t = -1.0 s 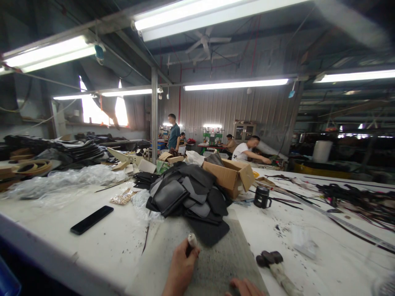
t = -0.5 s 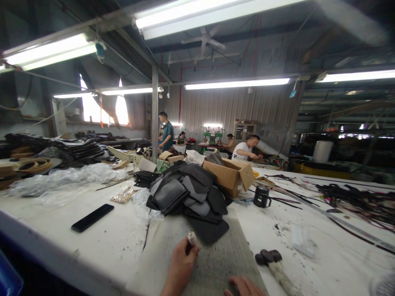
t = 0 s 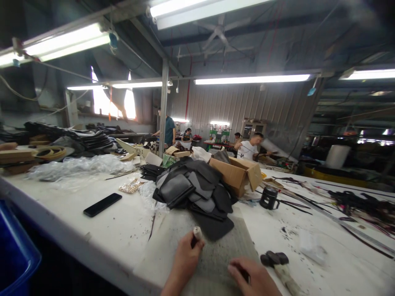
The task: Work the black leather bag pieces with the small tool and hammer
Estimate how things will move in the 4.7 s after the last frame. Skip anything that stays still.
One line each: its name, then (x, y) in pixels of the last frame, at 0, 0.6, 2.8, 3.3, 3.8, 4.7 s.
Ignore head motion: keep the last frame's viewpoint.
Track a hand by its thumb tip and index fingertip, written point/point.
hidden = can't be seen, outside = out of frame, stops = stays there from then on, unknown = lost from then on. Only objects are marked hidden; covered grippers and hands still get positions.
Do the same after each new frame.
black leather bag piece: (175, 188) (177, 189) (241, 251) (243, 278) outside outside
left hand: (203, 240)/(202, 244) (203, 238)/(201, 242) (201, 239)/(199, 245) (200, 240)/(198, 245) (202, 239)/(200, 244) (208, 236)/(206, 235)
right hand: (230, 265)/(229, 266) (190, 192)/(191, 190) (251, 227)/(252, 226) unknown

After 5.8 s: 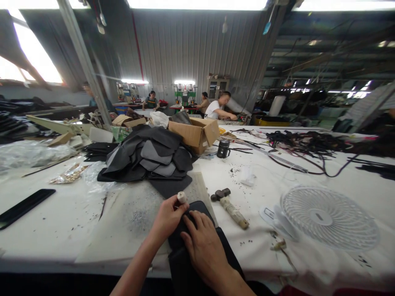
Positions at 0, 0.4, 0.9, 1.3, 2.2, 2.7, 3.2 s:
hammer with wrapped handle: (230, 208) (230, 208) (230, 208) (230, 208) (226, 204) (198, 194) hidden
left hand: (188, 203)/(188, 202) (184, 201)/(184, 200) (184, 200)/(185, 202) (183, 199)/(184, 203) (186, 207)/(185, 212) stops
right hand: (186, 232)/(183, 216) (186, 232)/(183, 216) (186, 232)/(184, 216) (187, 232)/(184, 215) (227, 205)/(228, 201) (197, 206)/(197, 183) unknown

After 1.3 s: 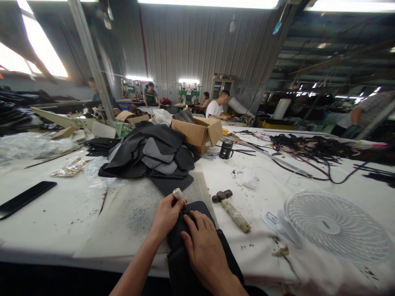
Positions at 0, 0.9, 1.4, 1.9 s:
small white-wrapped punch tool: (178, 195) (183, 201) stops
hammer with wrapped handle: (231, 210) (228, 205) (201, 195) hidden
left hand: (184, 199)/(185, 203) (187, 207)/(186, 212) stops
right hand: (187, 232)/(184, 216) (228, 208)/(229, 203) (200, 207)/(200, 184) unknown

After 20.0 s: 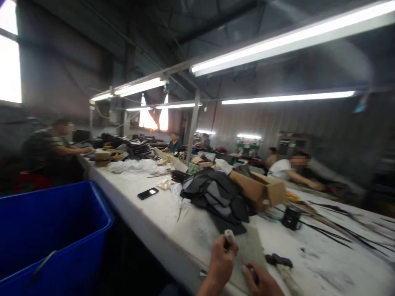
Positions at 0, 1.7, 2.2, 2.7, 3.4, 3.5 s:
small white-wrapped punch tool: (229, 238) (239, 233) (237, 242) (234, 251) (241, 259) (242, 258)
left hand: (237, 244)/(236, 249) (242, 238)/(244, 241) unknown

